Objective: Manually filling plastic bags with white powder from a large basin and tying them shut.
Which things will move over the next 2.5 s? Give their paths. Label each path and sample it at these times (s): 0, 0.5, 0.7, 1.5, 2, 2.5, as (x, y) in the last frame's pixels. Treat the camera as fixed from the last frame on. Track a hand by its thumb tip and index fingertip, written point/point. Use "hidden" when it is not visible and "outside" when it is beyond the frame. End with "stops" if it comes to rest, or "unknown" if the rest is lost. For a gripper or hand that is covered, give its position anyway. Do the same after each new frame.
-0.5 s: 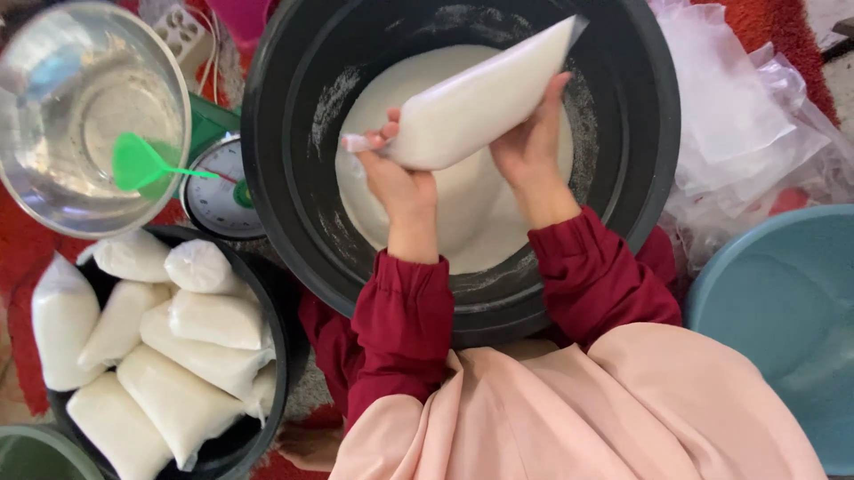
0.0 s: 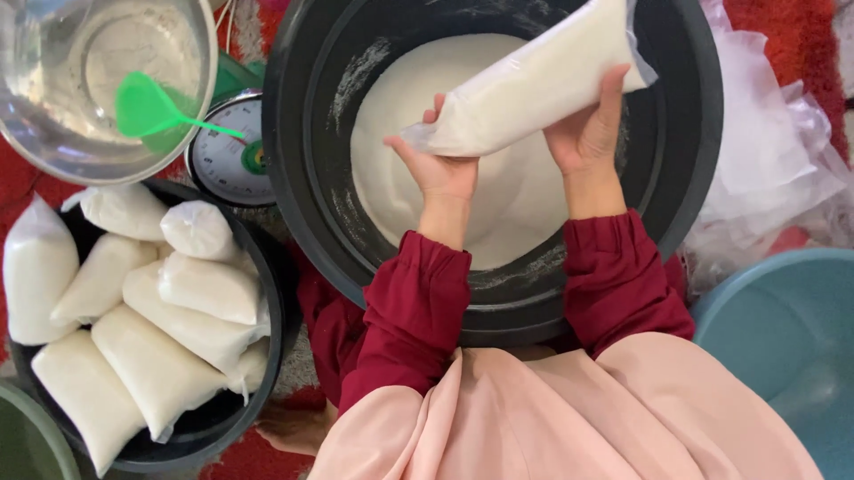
clear plastic bag of white powder: (534, 84) (561, 76) (561, 76) (579, 79) (583, 81) (586, 84)
left hand: (381, 146)/(426, 114) (441, 113)/(471, 109) (441, 113)/(471, 108) (447, 114)/(482, 107) (448, 112)/(486, 107) (460, 116)/(495, 109)
right hand: (620, 77)/(583, 47) (635, 71)/(623, 34) (637, 72)/(623, 31) (652, 80)/(640, 32) stops

